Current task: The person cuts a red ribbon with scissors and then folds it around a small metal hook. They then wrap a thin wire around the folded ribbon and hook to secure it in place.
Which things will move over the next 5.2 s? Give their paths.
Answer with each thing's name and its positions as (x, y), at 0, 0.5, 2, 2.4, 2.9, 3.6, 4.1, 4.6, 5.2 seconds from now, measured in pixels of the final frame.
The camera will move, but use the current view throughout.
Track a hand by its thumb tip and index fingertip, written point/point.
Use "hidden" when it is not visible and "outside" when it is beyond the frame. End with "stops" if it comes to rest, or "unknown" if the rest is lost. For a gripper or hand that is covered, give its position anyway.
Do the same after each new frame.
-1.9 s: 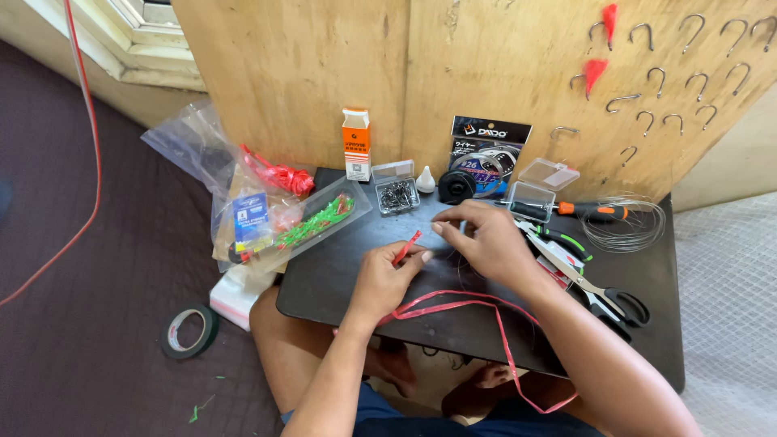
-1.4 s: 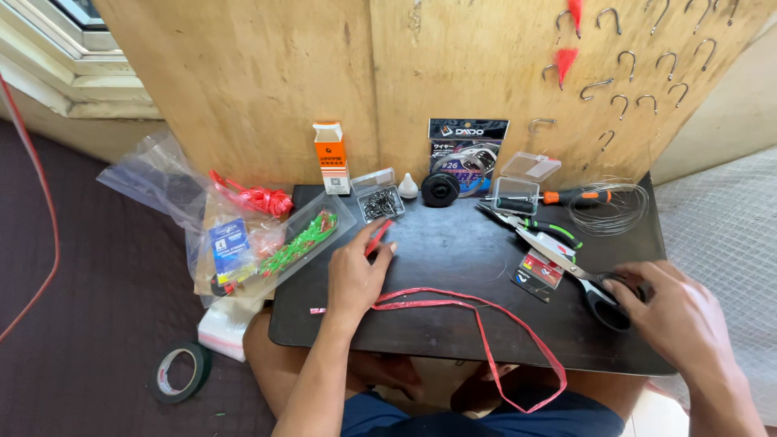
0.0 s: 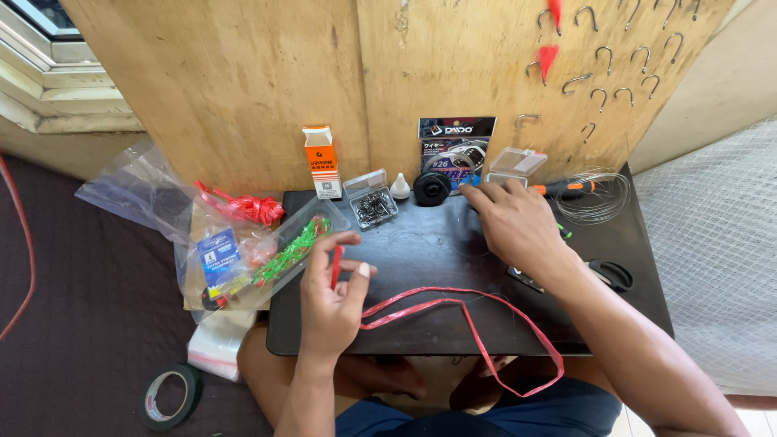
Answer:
long red plastic ribbon: (449, 300) (481, 297) (438, 281) (436, 282) (438, 284) (438, 289) (431, 287) (426, 300) (425, 289)
left hand: (361, 269)/(356, 237) (427, 241)/(429, 263) (426, 212)/(434, 210) (433, 216)/(435, 208) (428, 213)/(433, 212) (429, 215)/(433, 208) (432, 218)/(435, 215) (431, 219)/(436, 217) (426, 215)/(427, 211)
right hand: (486, 212)/(469, 192) (464, 240)/(464, 201) (427, 201)/(426, 195) (426, 203)/(430, 199) (429, 205)/(433, 203) (432, 208)/(436, 202) (433, 206)/(436, 198) (430, 212)/(433, 201) (423, 208)/(425, 199)

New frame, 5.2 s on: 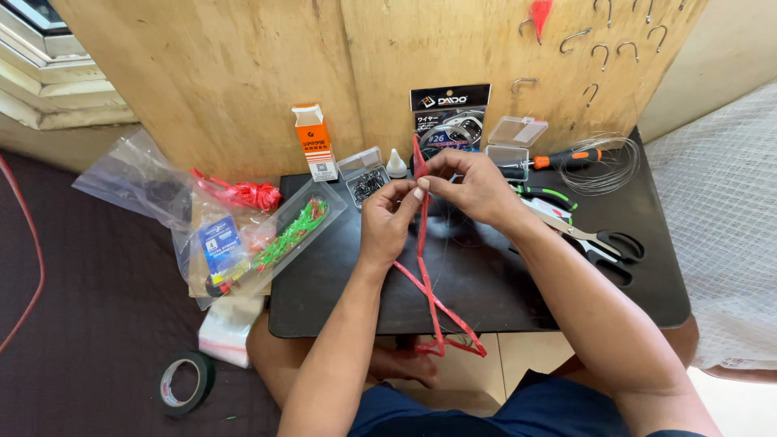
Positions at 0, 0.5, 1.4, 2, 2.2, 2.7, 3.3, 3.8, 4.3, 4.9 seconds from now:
long red plastic ribbon: (424, 267) (432, 263) (444, 262) (442, 261) (434, 261) (444, 253) (437, 245) (424, 240) (421, 228) (430, 216)
left hand: (422, 191)/(423, 187) (423, 194)/(420, 189) (426, 194)/(422, 190) (409, 184)/(406, 184) (418, 190)/(408, 183) (414, 189)/(413, 190) (421, 194)/(420, 194) (420, 198)/(414, 193) (415, 189)/(410, 187) (420, 193)/(413, 179)
right hand: (418, 183)/(420, 174) (421, 183)/(425, 175) (428, 186)/(428, 179) (425, 197)/(425, 186) (427, 191)/(429, 185) (424, 199)/(427, 192) (425, 194)/(428, 185) (431, 181)/(434, 175) (423, 192)/(428, 178) (420, 197)/(423, 182)

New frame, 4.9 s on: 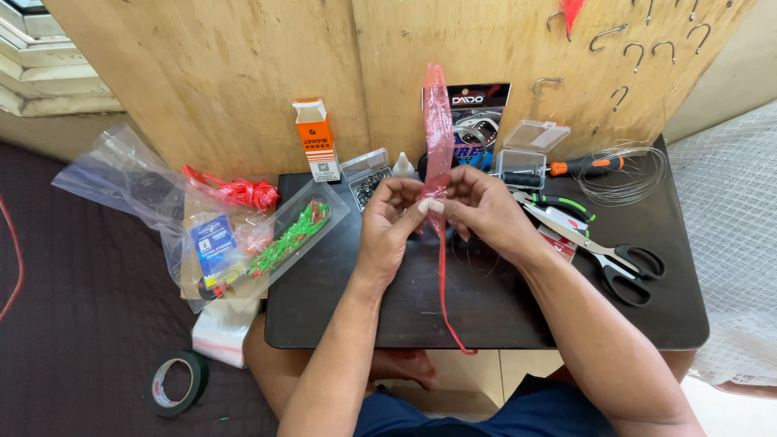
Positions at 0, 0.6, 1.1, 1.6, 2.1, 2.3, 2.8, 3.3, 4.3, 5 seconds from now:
long red plastic ribbon: (439, 225) (435, 218) (442, 206) (446, 198) (447, 196) (446, 193) (444, 188) (432, 212) (445, 243) (437, 255)
left hand: (429, 200)/(421, 184) (427, 204)/(421, 196) (435, 210)/(427, 200) (437, 212)/(429, 205) (435, 215)/(426, 203) (435, 209)/(427, 191) (440, 228)/(435, 198) (431, 208)/(429, 202) (451, 226)/(448, 220) (454, 231)/(450, 227)
right hand: (429, 205)/(432, 188) (436, 210)/(439, 197) (439, 202)/(445, 188) (443, 203)/(451, 194) (446, 206)/(451, 198) (434, 217)/(437, 204) (451, 203)/(454, 194) (430, 230)/(432, 221) (454, 185)/(453, 173) (463, 166)/(460, 159)

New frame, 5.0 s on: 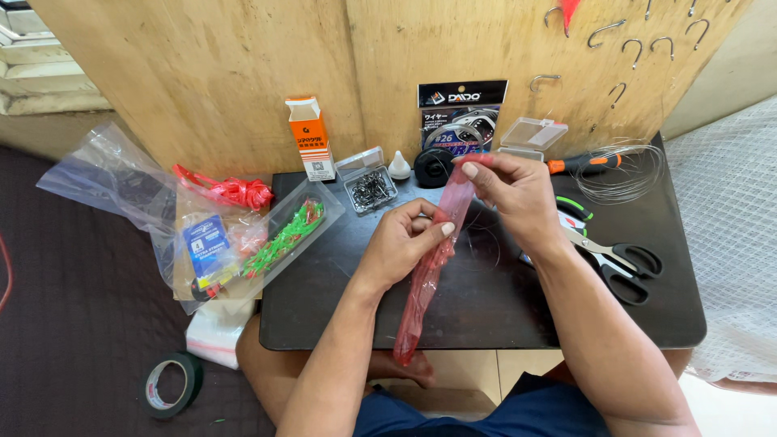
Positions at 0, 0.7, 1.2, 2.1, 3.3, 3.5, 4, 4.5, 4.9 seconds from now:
long red plastic ribbon: (435, 255) (423, 262) (435, 270) (439, 272) (436, 275) stops
left hand: (452, 231)/(449, 226) (440, 206)/(439, 206) (439, 212)/(437, 216) (438, 208)/(435, 226) (436, 209)/(431, 211) (424, 201)/(422, 202) (419, 199)/(419, 202) (434, 207)/(429, 206) (430, 199)/(426, 207)
right hand: (462, 164)/(459, 157) (436, 195)/(432, 180) (434, 196)/(424, 188) (441, 188)/(438, 195) (435, 194)/(433, 192) (434, 200)/(430, 194) (443, 195)/(441, 196) (448, 188)/(439, 179) (631, 261)/(637, 236)

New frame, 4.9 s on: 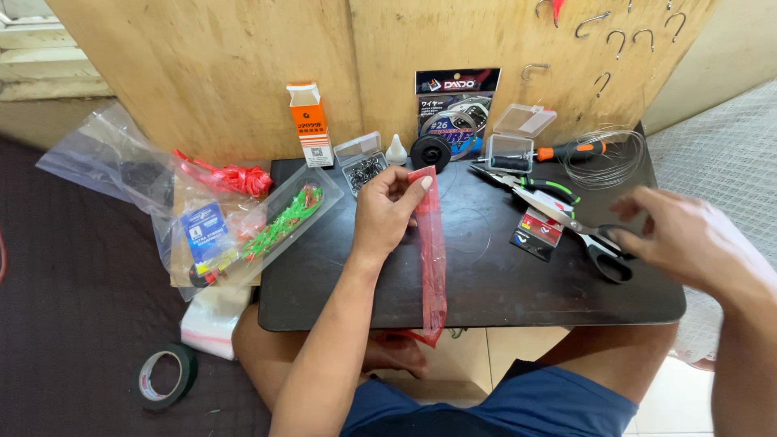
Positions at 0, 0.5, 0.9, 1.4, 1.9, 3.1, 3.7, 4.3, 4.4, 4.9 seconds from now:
black-handled scissors: (580, 231) (595, 240) (617, 228) (520, 208) (498, 205) (499, 194) (503, 192) (503, 193) stops
left hand: (428, 180)/(424, 188) (438, 173)/(433, 180) (436, 163)/(429, 168) (440, 171)/(437, 172) (439, 171)/(434, 176) (444, 160)/(444, 163) (452, 161)/(446, 167) (460, 160)/(453, 169) (457, 161)/(453, 166) (463, 166)/(457, 171)
right hand: (617, 238)/(622, 215) (625, 273)/(617, 228) (652, 261)/(621, 219) (550, 240)/(525, 207) (526, 232)/(502, 209) (520, 217)/(500, 198) (534, 204)/(507, 193) (529, 211)/(505, 188) (540, 207)/(508, 188) (533, 214)/(513, 195)

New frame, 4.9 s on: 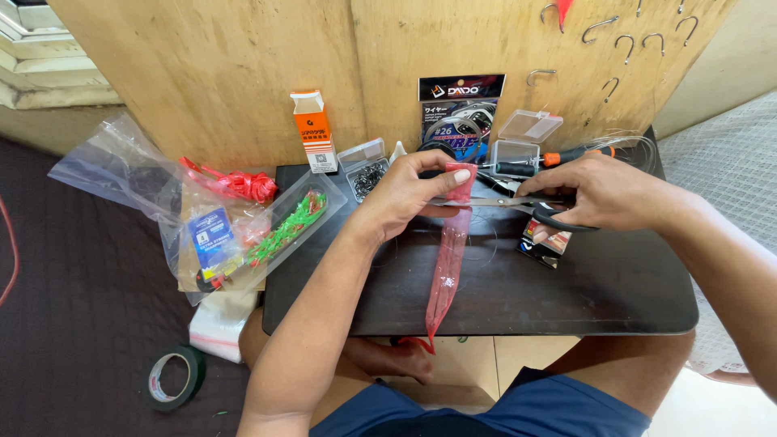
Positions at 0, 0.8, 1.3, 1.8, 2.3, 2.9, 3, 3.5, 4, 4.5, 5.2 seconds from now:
long red plastic ribbon: (449, 255) (454, 260) (460, 261) (472, 268) (446, 260) (445, 260) (445, 257) (458, 252) (420, 189) (423, 221) (394, 37)
black-handled scissors: (515, 203) (519, 209) (518, 211) (515, 219) (563, 216) (622, 215) (617, 219) (606, 242) stops
short red ribbon piece: hidden hidden hidden hidden (421, 163) (408, 165) (410, 163) (431, 148) (133, 41) (354, 204) (310, 167)
left hand: (468, 173)/(462, 178) (468, 178)/(465, 177) (464, 181)/(460, 180) (473, 193)/(480, 188) (415, 155)/(420, 148) (398, 156)/(404, 152) (398, 154)/(400, 149) (421, 143)/(414, 140) (104, 60)/outside (340, 193)/(348, 188) (297, 164)/(293, 161)
right hand: (540, 222)/(520, 201) (567, 217)/(526, 200) (566, 220)/(526, 198) (537, 254)/(515, 203) (583, 254)/(566, 203) (636, 250)/(640, 224) (630, 252)/(636, 227) (536, 249)/(536, 219) (485, 267)/(495, 277) (501, 123)/(496, 137) (509, 118)/(502, 94)

